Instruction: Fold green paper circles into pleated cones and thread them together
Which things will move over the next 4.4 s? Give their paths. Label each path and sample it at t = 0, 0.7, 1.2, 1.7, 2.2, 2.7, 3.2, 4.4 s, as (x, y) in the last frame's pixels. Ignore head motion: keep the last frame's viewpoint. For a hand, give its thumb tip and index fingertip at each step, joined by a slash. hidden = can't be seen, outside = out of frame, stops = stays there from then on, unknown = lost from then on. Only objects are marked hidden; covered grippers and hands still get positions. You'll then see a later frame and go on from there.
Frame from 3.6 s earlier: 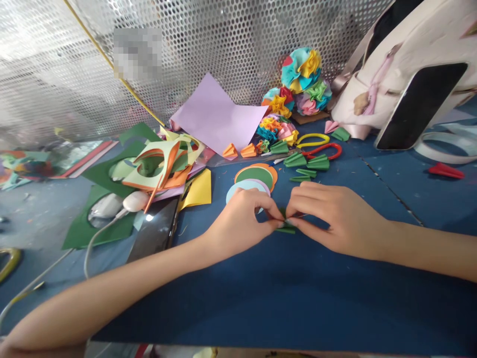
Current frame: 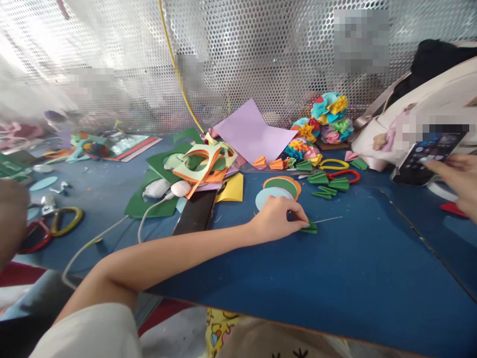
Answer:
pleated green paper cone: (309, 228) (310, 228) (310, 228) (310, 227) (310, 228) (311, 229) (318, 224) (320, 221)
left hand: (305, 223)/(307, 227) (305, 224)/(307, 227) (305, 224)/(306, 227) (304, 223)/(307, 228) (304, 225)/(307, 228) (309, 227)/(308, 230) (314, 221)/(316, 224) (314, 218)/(319, 222)
right hand: (414, 168)/(424, 165) (390, 165)/(442, 156) (398, 168)/(444, 153) (386, 168)/(449, 155) (407, 159)/(446, 136) (330, 220)/(326, 220) (327, 219)/(321, 223) (337, 218)/(333, 219)

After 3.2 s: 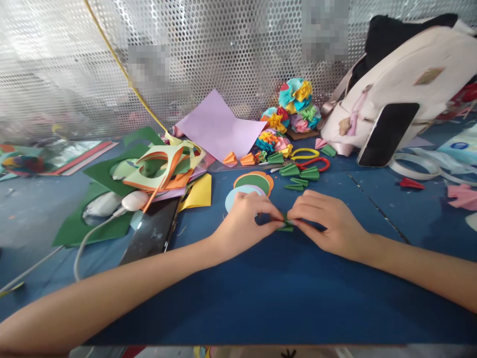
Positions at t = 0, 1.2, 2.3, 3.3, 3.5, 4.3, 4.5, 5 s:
pleated green paper cone: (286, 225) (287, 223) (290, 217) (286, 228) (290, 235) (287, 230) (286, 234) (285, 237)
threaded needle: hidden (294, 217) hidden (301, 221) (305, 224) (290, 218) stops
left hand: (282, 222)/(284, 226) (282, 218)/(287, 222) (291, 221)/(288, 216) (281, 219)/(281, 218) (290, 226)/(290, 222) (282, 222)/(289, 224) (285, 223)/(287, 229) (283, 225)/(286, 231)
right hand: (294, 219)/(289, 224) (302, 218)/(298, 220) (301, 217)/(296, 215) (319, 205)/(290, 189) (316, 204)/(288, 188) (300, 219)/(294, 221) (299, 222)/(295, 224) (298, 226)/(292, 224)

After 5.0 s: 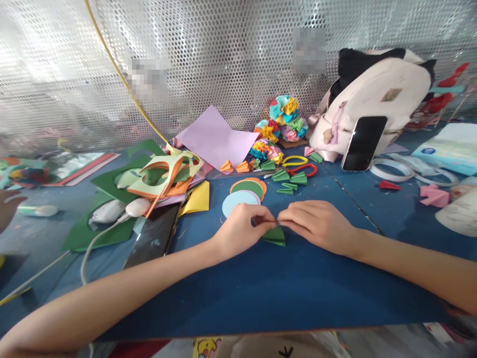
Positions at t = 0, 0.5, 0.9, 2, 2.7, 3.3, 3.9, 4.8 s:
left hand: (273, 224)/(276, 229) (271, 223)/(274, 231) (274, 225)/(275, 232) (275, 228)/(278, 234) (277, 229)/(280, 233) (277, 237)/(279, 236) (271, 228)/(279, 229) (276, 224)/(273, 230)
right hand: (285, 223)/(281, 223) (290, 214)/(286, 219) (287, 216)/(283, 220) (286, 226)/(283, 230) (286, 226)/(283, 229) (283, 227)/(287, 232) (285, 219)/(285, 225) (287, 225)/(284, 228)

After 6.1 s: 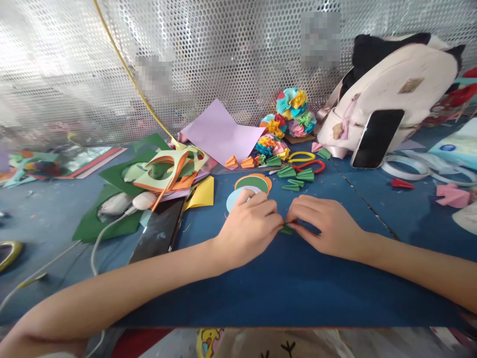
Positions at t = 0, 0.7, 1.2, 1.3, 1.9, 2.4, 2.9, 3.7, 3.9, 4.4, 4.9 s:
pleated green paper cone: (286, 229) (286, 227) (270, 199) (274, 201) (284, 223) (285, 222) (285, 226) (281, 222) (283, 224) (285, 219) (289, 184)
threaded needle: hidden hidden (296, 201) (277, 212) stops
left hand: (281, 220)/(277, 226) (279, 224)/(283, 227) (268, 200)/(268, 199) (272, 205)/(270, 204) (287, 228)/(290, 223) (289, 227)/(287, 222) (290, 231)/(286, 222) (288, 230)/(284, 221) (293, 235)/(285, 222) (289, 227)/(288, 213) (290, 187)/(300, 181)
right hand: (292, 222)/(292, 225) (294, 223)/(294, 228) (310, 189)/(311, 202) (299, 205)/(298, 209) (290, 224)/(293, 223) (293, 222)/(292, 220) (295, 221)/(291, 224) (295, 223)/(291, 217) (292, 224)/(289, 221) (299, 224)/(297, 216) (308, 252)/(296, 259)

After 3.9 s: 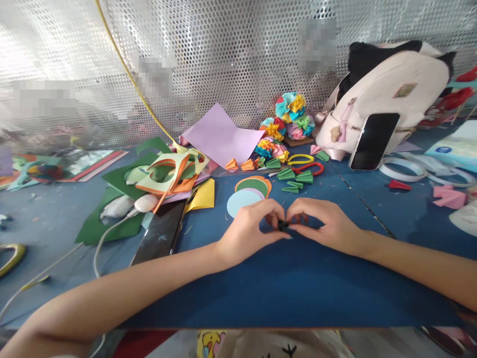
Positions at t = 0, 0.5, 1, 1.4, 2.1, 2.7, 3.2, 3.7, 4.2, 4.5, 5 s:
pleated green paper cone: (282, 226) (285, 220) (289, 186) stops
stack of light blue and purple paper circles: (244, 201) (244, 201) (244, 201) (244, 201) (252, 202) (251, 203) (247, 206) (246, 205) (270, 224) (261, 217) (258, 212)
green paper circle: (253, 185) (253, 185) (253, 185) (253, 185) (253, 185) (253, 185) (253, 185) (253, 185) (247, 191) (248, 194) (251, 192)
left hand: (292, 236)/(284, 224) (288, 228)/(287, 215) (289, 189)/(299, 183) (282, 185)/(289, 177) (248, 215)/(259, 197) (252, 220)/(258, 200) (254, 201)/(258, 181) (252, 207)/(252, 190) (271, 230)/(283, 227) (260, 226)/(275, 221) (257, 223)/(272, 215)
right hand: (292, 225)/(289, 223) (298, 225)/(296, 218) (307, 252)/(295, 259) (305, 254)/(295, 259) (299, 252)/(288, 257) (299, 253)/(288, 259) (299, 252)/(289, 259) (284, 191)/(274, 192) (255, 201)/(242, 192) (256, 201)/(241, 189) (262, 187)/(251, 185)

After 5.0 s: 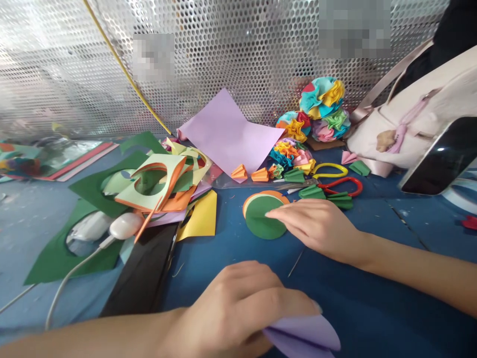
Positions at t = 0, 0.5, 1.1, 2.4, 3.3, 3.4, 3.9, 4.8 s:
stack of light blue and purple paper circles: (306, 336) (306, 335) (305, 328) (257, 213) stops
green paper circle: (265, 217) (262, 212) (272, 205) (312, 227) (333, 317) (334, 329) (314, 306) (306, 292)
left hand: (289, 319)/(320, 315) (288, 319)/(317, 313) (288, 325)/(322, 307) (306, 260)/(298, 227) (326, 357)/outside outside (299, 330)/(313, 329) unknown
right hand: (286, 220)/(270, 216) (272, 237)/(262, 220) (289, 202)/(274, 181) (342, 221)/(325, 211) (334, 285)/(313, 260) (337, 291)/(316, 263) (340, 325)/(343, 326) (326, 286)/(318, 282)

